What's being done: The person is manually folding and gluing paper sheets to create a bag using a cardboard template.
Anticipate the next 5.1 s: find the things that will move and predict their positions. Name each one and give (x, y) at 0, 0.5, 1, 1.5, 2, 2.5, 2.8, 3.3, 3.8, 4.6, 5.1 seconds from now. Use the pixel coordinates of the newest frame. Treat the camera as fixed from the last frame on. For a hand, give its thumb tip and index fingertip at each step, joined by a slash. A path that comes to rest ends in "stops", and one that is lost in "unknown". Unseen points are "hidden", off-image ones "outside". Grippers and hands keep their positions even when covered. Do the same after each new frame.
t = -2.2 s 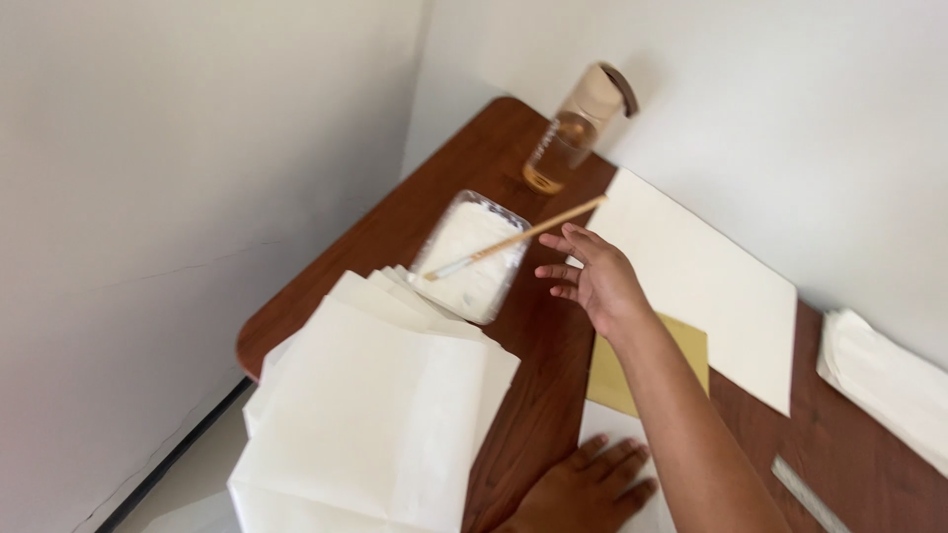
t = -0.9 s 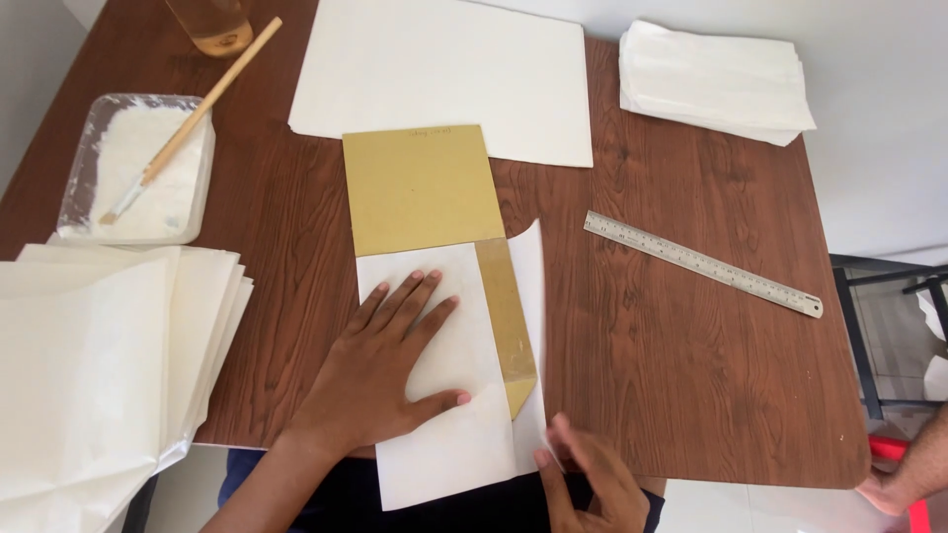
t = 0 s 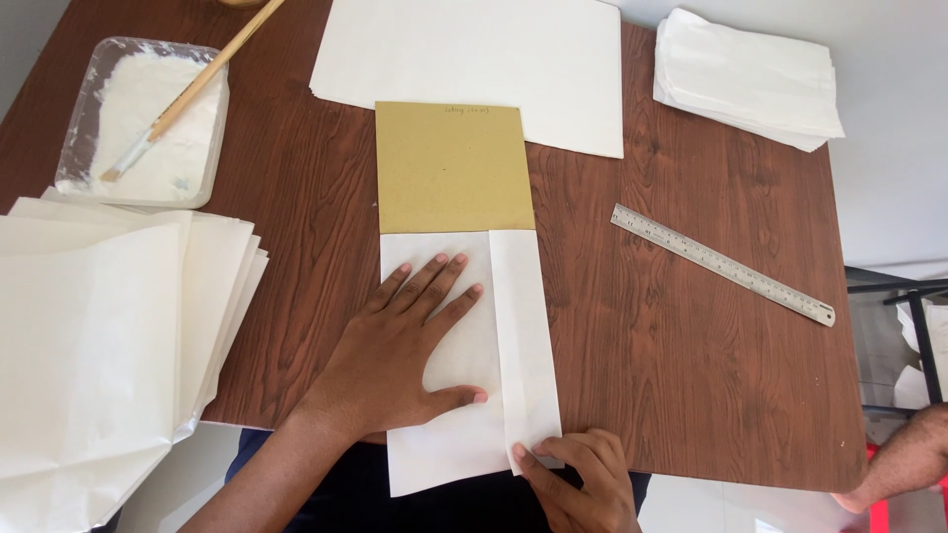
white paper sheet folded into a bag: (468, 358) (469, 360) (469, 360) (465, 360) (466, 347) (467, 357) (465, 359) (466, 363) (463, 369) (449, 367) (448, 358)
left hand: (486, 396)/(479, 287) (488, 424)/(483, 284) (487, 426)/(481, 284) (479, 334)/(471, 265) (482, 329)/(480, 252) (468, 276)/(484, 258) (448, 272)/(480, 261) (454, 293)/(496, 258) (442, 510)/(441, 435) (428, 483)/(436, 409) (404, 414)/(443, 384)
right hand: (527, 460)/(515, 450) (537, 464)/(539, 465) (527, 463)/(518, 462) (541, 372)/(552, 293) (507, 376)/(513, 277) (493, 367)/(495, 274) (523, 469)/(479, 415) (518, 519)/(525, 492) (538, 480)/(547, 464) (527, 486)/(524, 463) (530, 421)/(520, 406)

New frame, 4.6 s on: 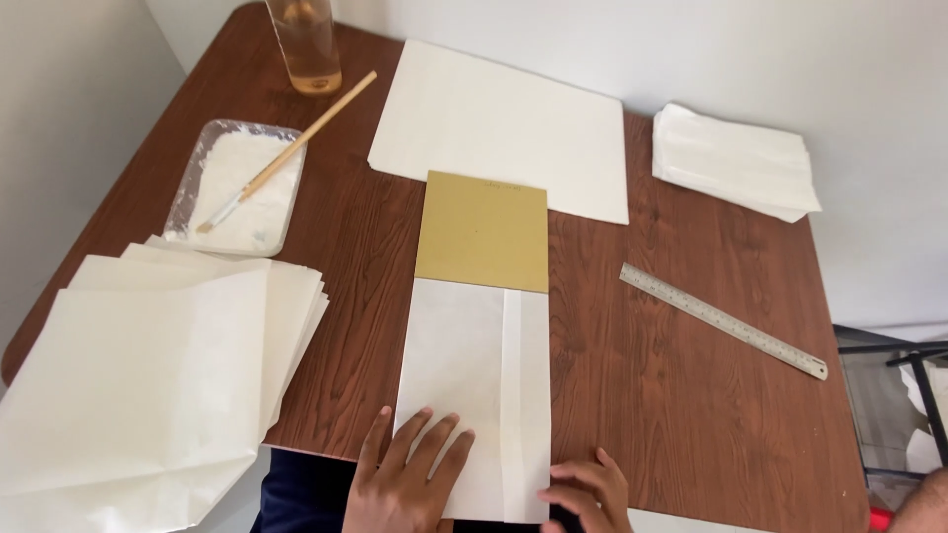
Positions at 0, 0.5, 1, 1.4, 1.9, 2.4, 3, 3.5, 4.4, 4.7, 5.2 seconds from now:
white paper sheet folded into a bag: (477, 400) (476, 393) (473, 388) (475, 390) (475, 392) (476, 386) (474, 379) (477, 378) (477, 386) (475, 395) (477, 410)
yellow cardboard template: (484, 231) (483, 233) (484, 229) (481, 229) (481, 229) (481, 229) (481, 229) (481, 229) (481, 229) (481, 229) (452, 244)
left hand: (462, 501)/(466, 437) (436, 441)/(471, 415) (402, 452)/(456, 411) (405, 453)/(458, 421) (415, 442)/(476, 375) (478, 412)/(478, 374) (480, 351)/(465, 363) (505, 332)/(477, 345) (478, 322)/(476, 323) (455, 393)/(479, 353) (466, 419)/(472, 362)
right hand: (547, 512)/(542, 494) (549, 453)/(539, 439) (548, 450)/(539, 436) (550, 453)/(541, 439) (534, 437)/(518, 415) (512, 403)/(499, 404) (508, 376)/(506, 396) (502, 372)/(507, 386) (501, 373)/(514, 375) (503, 381)/(516, 383) (501, 522)/(495, 486)

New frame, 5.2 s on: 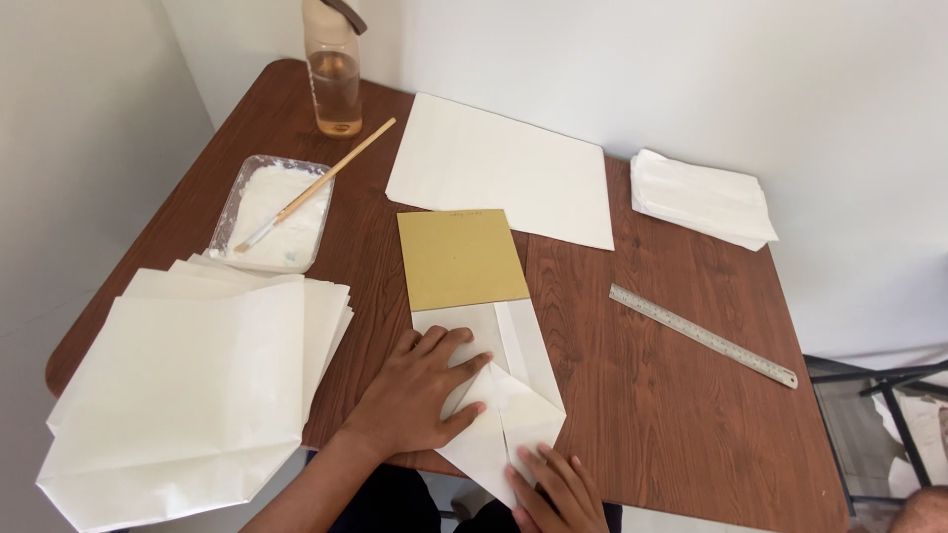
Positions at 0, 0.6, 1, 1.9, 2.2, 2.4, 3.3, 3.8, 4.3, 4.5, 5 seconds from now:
wooden glue brush: (317, 184) (317, 184) (324, 177) (453, 154) (581, 259) (610, 309) (616, 323) (633, 316) (640, 308) stops
white paper sheet folded into a bag: (490, 400) (496, 360) (480, 334) (493, 324) (497, 358) (495, 379) (502, 379) stops
left hand: (482, 405)/(486, 356) (477, 393)/(499, 360) (479, 374)/(499, 342) (472, 370)/(491, 344) (473, 407)/(490, 363) (486, 415)/(493, 355) (493, 414)/(501, 352) stops
right hand: (515, 502)/(508, 471) (469, 246)/(462, 277) (350, 122)/(351, 146) (486, 116)/(486, 132) (626, 211)/(607, 229) (647, 273)/(631, 287) (642, 298)/(627, 310) (659, 292)/(641, 305) (667, 283)/(647, 297) stops

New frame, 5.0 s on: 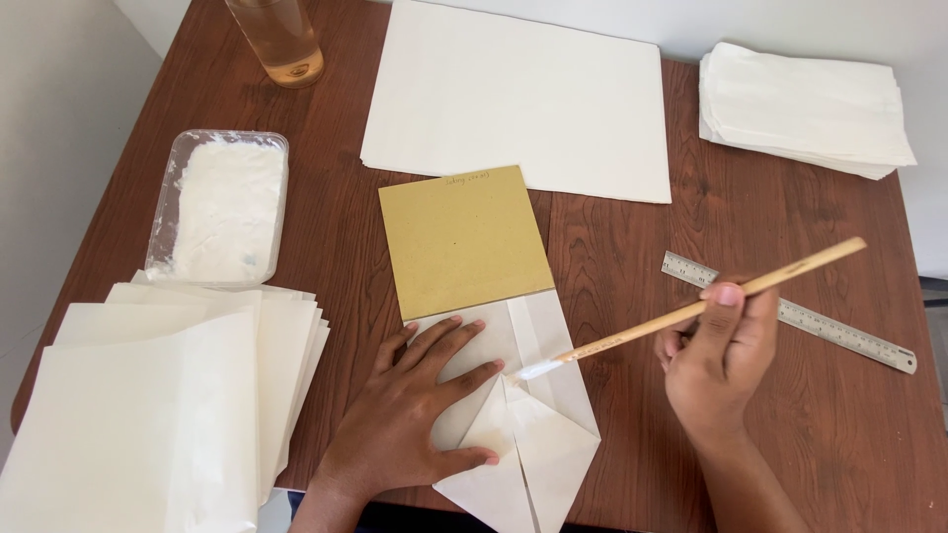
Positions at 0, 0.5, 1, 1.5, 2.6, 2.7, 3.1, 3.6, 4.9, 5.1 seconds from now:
wooden glue brush: (686, 312) (686, 315) (676, 317) (686, 308) (315, 79) (216, 68) (183, 110) (194, 135) stops
white paper sheet folded into a bag: (504, 407) (503, 408) (503, 407) (503, 410) (496, 325) (486, 318) (464, 332) (480, 391) (494, 401) (483, 403)
yellow cardboard template: (465, 241) (465, 241) (465, 241) (465, 241) (465, 241) (465, 241) (465, 241) (465, 241) (450, 232) (445, 231)
left hand: (494, 456)/(500, 369) (495, 456)/(499, 367) (496, 458)/(498, 366) (499, 457)/(513, 378) (462, 384)/(487, 341) (458, 368)/(485, 332) (459, 375)/(484, 336) (470, 428)/(468, 364) (505, 418)/(498, 404) (468, 417)/(477, 396)
right hand: (726, 289)/(704, 302) (732, 290)/(706, 305) (716, 294)/(691, 307) (754, 280)/(718, 295) (263, 36)/(264, 71) outside/(160, 47) (94, 62)/(130, 83) (524, 447)/(512, 422) (495, 496)/(500, 430) (535, 481)/(507, 442)

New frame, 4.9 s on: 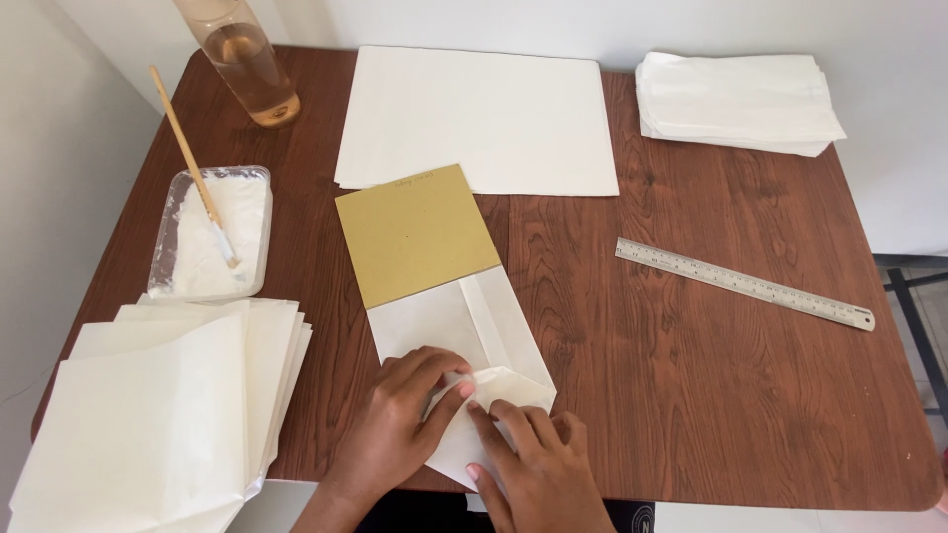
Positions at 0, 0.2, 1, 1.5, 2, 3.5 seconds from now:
white paper sheet folded into a bag: (462, 376) (452, 380) (442, 382) (439, 381) (440, 379) (451, 385)
left hand: (467, 386)/(463, 376) (438, 392)/(446, 373) (421, 394)/(431, 388) (423, 401)/(434, 401) (411, 419)/(429, 397) (459, 432)/(445, 402)
right hand: (471, 466)/(473, 407) (505, 448)/(478, 415) (478, 382)/(470, 372) (481, 399)/(465, 383) (467, 414)/(450, 412) (480, 394)/(486, 364)

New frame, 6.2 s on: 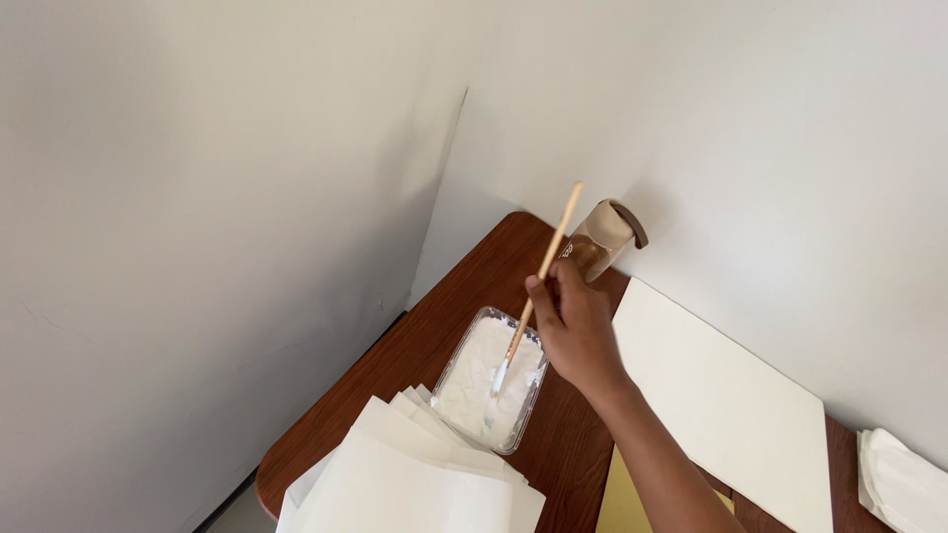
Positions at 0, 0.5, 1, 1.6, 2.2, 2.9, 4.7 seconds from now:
wooden glue brush: (529, 309) (788, 438) outside outside outside outside hidden
yellow cardboard template: (630, 503) (686, 501) (750, 498) (663, 440) stops
right hand: (529, 280)/(536, 295) (781, 423)/(780, 438) outside outside outside outside unknown

